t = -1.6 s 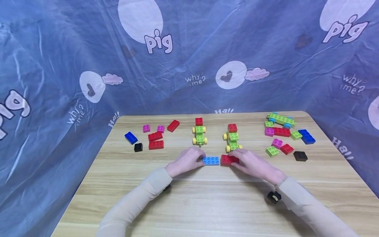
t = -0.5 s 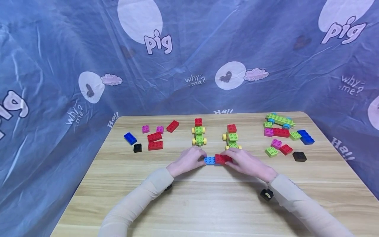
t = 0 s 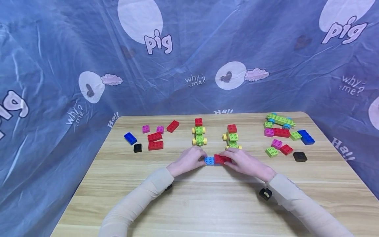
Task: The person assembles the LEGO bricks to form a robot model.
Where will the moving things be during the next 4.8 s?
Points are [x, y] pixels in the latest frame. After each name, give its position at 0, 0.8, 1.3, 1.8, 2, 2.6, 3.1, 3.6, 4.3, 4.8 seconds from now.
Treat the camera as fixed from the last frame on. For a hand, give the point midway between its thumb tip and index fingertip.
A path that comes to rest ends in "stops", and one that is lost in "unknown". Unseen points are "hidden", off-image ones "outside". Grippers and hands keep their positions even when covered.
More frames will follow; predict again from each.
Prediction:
left hand: [211, 163] [211, 163] [211, 163] [211, 163] [211, 163] [210, 163] [210, 163] [202, 148] [180, 126] [182, 134]

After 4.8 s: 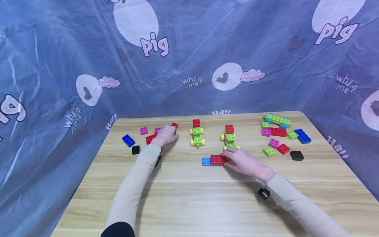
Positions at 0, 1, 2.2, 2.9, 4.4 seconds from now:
red 2x4 brick: [174, 126] [176, 136] [178, 144] [182, 149] [198, 157]
left hand: [180, 135] [178, 136] [181, 146] [185, 150] [201, 159]

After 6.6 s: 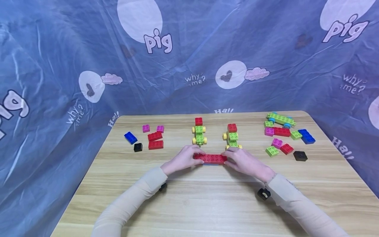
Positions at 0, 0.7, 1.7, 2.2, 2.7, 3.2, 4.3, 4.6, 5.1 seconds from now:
light blue flat brick: [210, 164] [210, 164] [210, 164] [210, 164] [210, 164] [210, 164] [211, 165] [212, 165] [220, 161]
red 2x4 brick: [219, 159] [219, 159] [219, 158] [219, 159] [219, 158] [218, 159] [220, 159] [221, 159] [230, 155]
red 2x4 brick: [203, 159] [203, 159] [202, 158] [202, 158] [202, 159] [202, 159] [203, 160] [205, 160] [212, 155]
green yellow-wheeled car with red top: [200, 133] [200, 133] [200, 133] [200, 133] [200, 133] [200, 133] [200, 136] [201, 138] [204, 142]
left hand: [209, 160] [209, 160] [210, 160] [208, 160] [204, 155] [198, 125] [202, 123] [203, 126] [206, 131]

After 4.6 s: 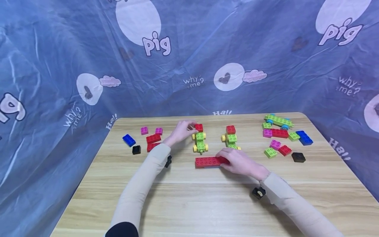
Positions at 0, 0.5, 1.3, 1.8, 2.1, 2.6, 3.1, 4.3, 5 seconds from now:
light blue flat brick: [211, 167] [220, 163] [226, 140] [225, 133] [222, 134] [218, 134] [217, 134] [219, 133] [220, 133]
red 2x4 brick: [220, 161] [228, 156] [235, 134] [233, 127] [231, 127] stops
red 2x4 brick: [204, 162] [211, 157] [218, 134] [217, 127] [214, 128] [211, 129] [209, 129] [210, 128] [212, 127]
green yellow-wheeled car with red top: [200, 140] [202, 144] [203, 145] [205, 145] [205, 145] [205, 145] [205, 145] [208, 144] [210, 143]
left hand: [201, 128] [205, 132] [203, 133] [205, 133] [205, 132] [206, 130] [204, 131] [210, 129] [211, 128]
right hand: [223, 163] [231, 158] [238, 135] [236, 128] [233, 127] [230, 128] [227, 128] [231, 126] [234, 126]

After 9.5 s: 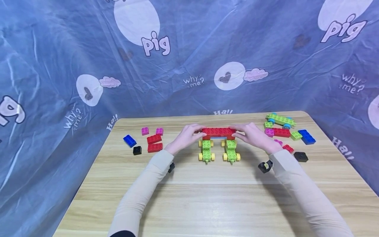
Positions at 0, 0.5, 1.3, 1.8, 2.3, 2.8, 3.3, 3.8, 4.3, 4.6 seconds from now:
left hand: [210, 131] [210, 132] [210, 132] [210, 132] [210, 132] [204, 133] [185, 138] [159, 141] [140, 147] [138, 150]

